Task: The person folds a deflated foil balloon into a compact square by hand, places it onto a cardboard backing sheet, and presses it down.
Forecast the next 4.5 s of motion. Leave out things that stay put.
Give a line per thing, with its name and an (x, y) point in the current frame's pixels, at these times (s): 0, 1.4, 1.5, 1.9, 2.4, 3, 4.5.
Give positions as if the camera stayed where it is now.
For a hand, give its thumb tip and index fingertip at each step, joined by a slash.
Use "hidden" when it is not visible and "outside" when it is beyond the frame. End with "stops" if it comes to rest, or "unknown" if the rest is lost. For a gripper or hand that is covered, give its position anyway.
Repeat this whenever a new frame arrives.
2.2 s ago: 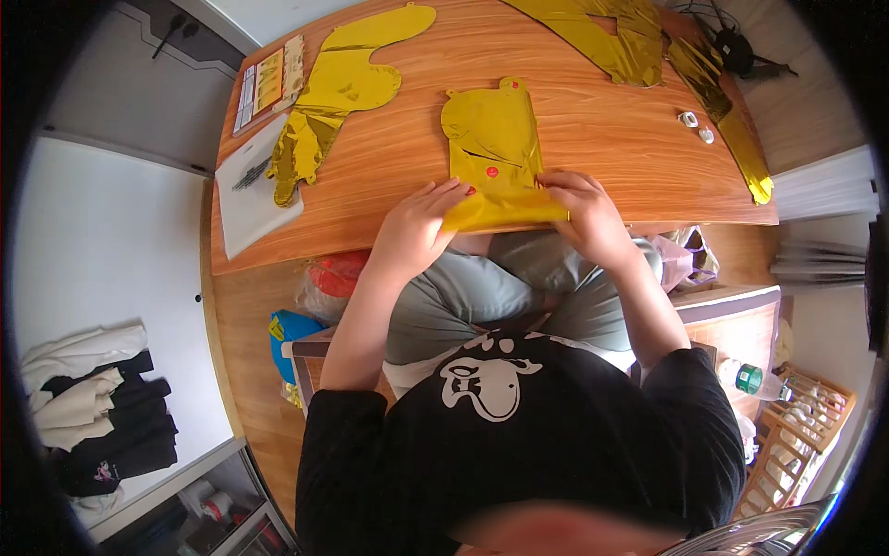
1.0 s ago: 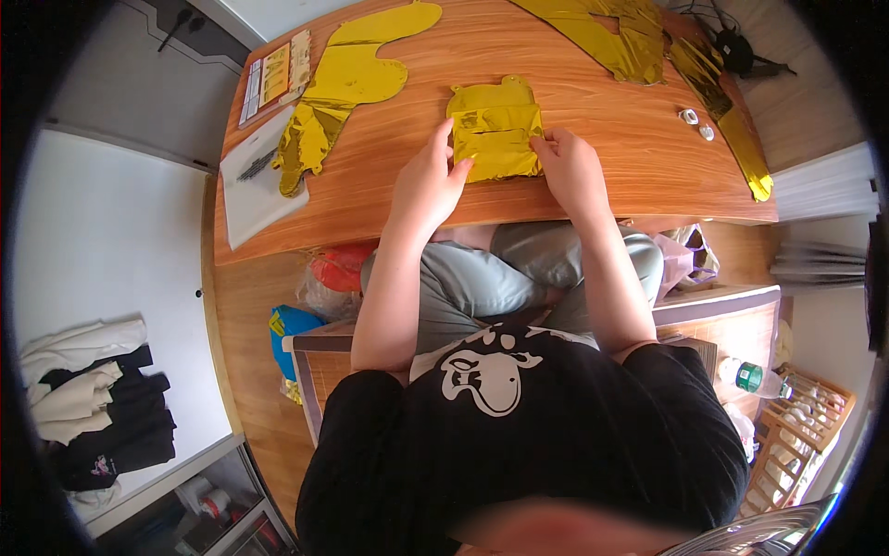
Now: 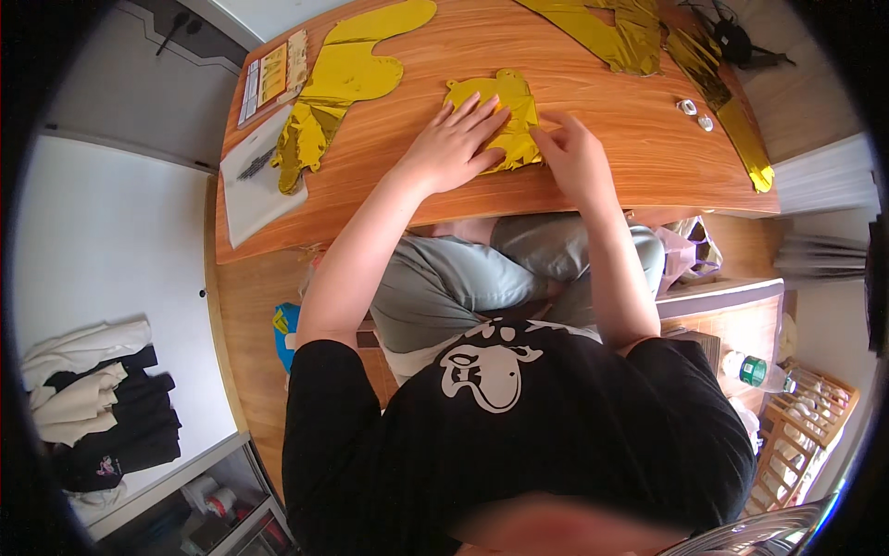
left hand: (501, 155)/(505, 109) (504, 166)/(488, 98) (497, 166)/(476, 97) (464, 183)/(455, 101) (456, 178)/(437, 92) (519, 138)/(494, 96) unknown
right hand: (537, 135)/(546, 126) (489, 147)/(506, 94) (491, 149)/(507, 96) (488, 149)/(508, 97) (488, 150)/(508, 98) (522, 139)/(516, 91) (552, 134)/(541, 101)

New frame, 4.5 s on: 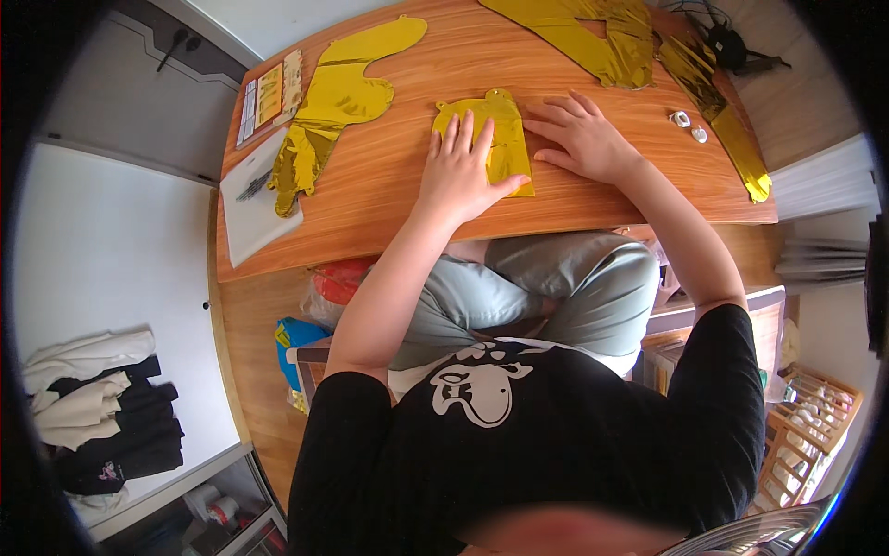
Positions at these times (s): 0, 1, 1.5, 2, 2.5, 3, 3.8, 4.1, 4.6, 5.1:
small folded gold foil balloon: hidden (490, 144) (490, 145) (484, 146) (483, 145) (479, 159) (477, 194) (495, 197) (497, 202) (499, 206)
right hand: (541, 153)/(530, 120) (527, 171)/(519, 117) (526, 191)/(517, 115) (528, 199)/(517, 115) (532, 195)/(518, 112) (535, 212)/(516, 131) (530, 200)/(532, 148) (532, 191)/(539, 139) (542, 165)/(531, 146) (537, 160)/(523, 150)

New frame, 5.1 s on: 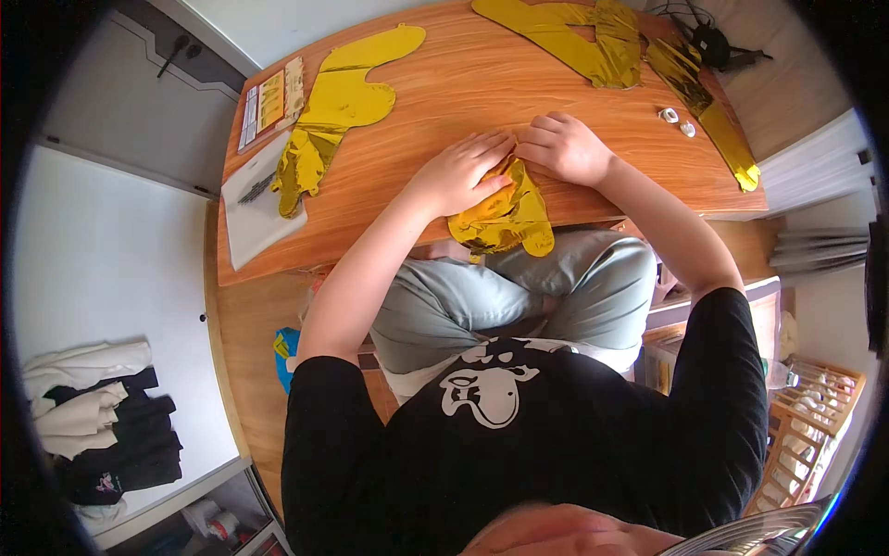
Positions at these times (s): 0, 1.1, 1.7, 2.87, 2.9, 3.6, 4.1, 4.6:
small folded gold foil balloon: (500, 203) (501, 202) (499, 203) (490, 195) (491, 194) (503, 205) (508, 192) (513, 178)
left hand: (508, 179)/(509, 140) (509, 178)/(513, 140) (508, 175)/(512, 145) (470, 124)/(492, 114) (474, 126)/(495, 115) (511, 188)/(522, 141) (515, 178)/(526, 125) (515, 183)/(534, 114)
right hand: (535, 159)/(521, 148) (531, 165)/(519, 156) (531, 170)/(521, 162) (536, 184)/(524, 176) (537, 183)/(524, 176) (543, 193)/(531, 180) (549, 179)/(535, 169) (556, 171)/(538, 157)

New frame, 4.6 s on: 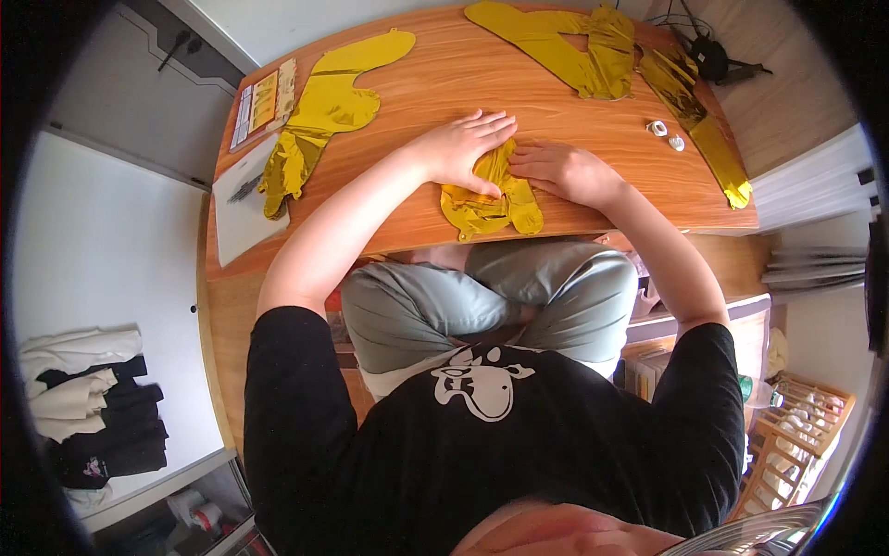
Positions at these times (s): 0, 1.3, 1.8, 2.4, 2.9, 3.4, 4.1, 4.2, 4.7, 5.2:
small folded gold foil balloon: (492, 188) (489, 183) (490, 181) (482, 172) (485, 174) (486, 192) (492, 197) stops
left hand: (494, 192)/(516, 124) (484, 190)/(496, 134) (484, 207)/(501, 136) (484, 160)/(497, 126) (481, 154)/(497, 132) (474, 175)/(468, 149) (490, 187)/(503, 152) unknown
right hand: (534, 182)/(517, 168) (526, 174)/(517, 162) (524, 178)/(521, 168) (507, 167)/(512, 156) (497, 164)/(501, 152) (501, 194)/(499, 179) (513, 229)/(519, 217) (515, 227)/(519, 216) (513, 229)/(517, 207) (526, 248)/(512, 218)

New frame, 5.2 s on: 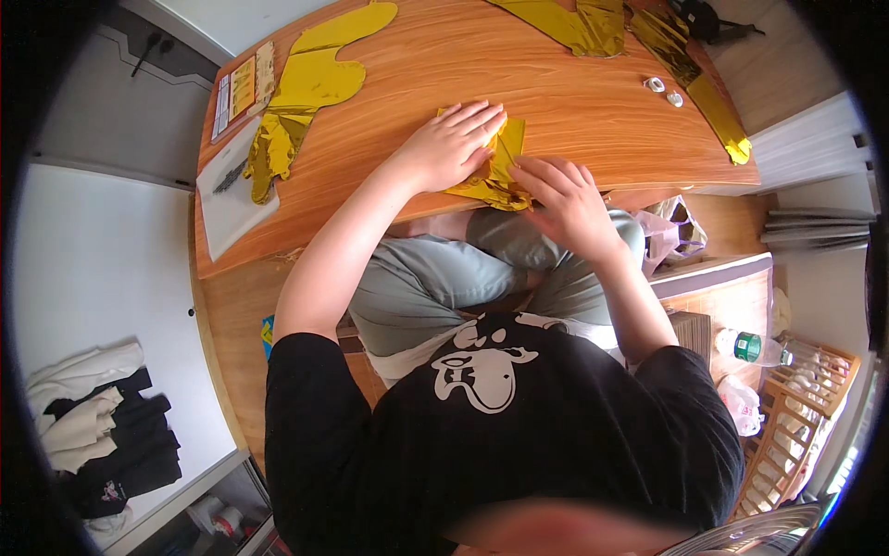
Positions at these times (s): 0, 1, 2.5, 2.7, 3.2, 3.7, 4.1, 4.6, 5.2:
small folded gold foil balloon: (495, 164) (479, 158) (471, 157) (468, 157) (472, 152) (473, 156) (476, 147) (471, 142) (472, 154)
right hand: (533, 208)/(516, 177) (504, 137)/(504, 133) (505, 133)/(503, 127) (502, 136)/(501, 129) (501, 135)/(503, 128) (508, 204)/(490, 162) (471, 188)/(477, 156) (486, 167)/(487, 154) (481, 134)/(482, 121)

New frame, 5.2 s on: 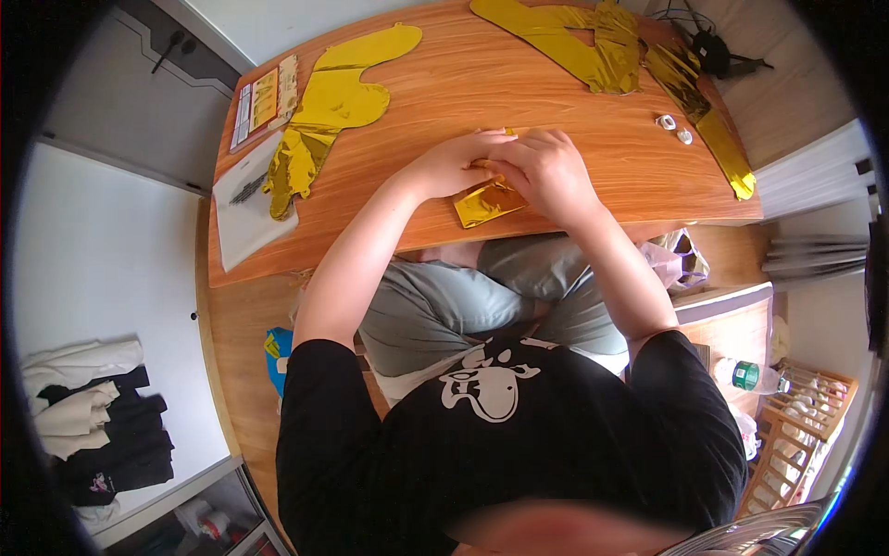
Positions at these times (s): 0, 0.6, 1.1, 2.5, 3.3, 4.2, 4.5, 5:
small folded gold foil balloon: (489, 188) (485, 169) (487, 183) (498, 184) (498, 183) (498, 184) (498, 185) (490, 186)
left hand: (498, 173)/(513, 144) (480, 123)/(487, 136) (495, 167)/(512, 133) (501, 187)/(521, 159) (500, 184)/(521, 161) (498, 185)/(520, 163) (498, 185)/(521, 161) (500, 176)/(515, 135)
right hand: (500, 169)/(502, 157) (522, 175)/(526, 155) (518, 178)/(505, 161) (546, 209)/(537, 195) (517, 244)/(527, 196) (513, 252)/(513, 203) (566, 213)/(570, 173) (523, 195)/(511, 180)

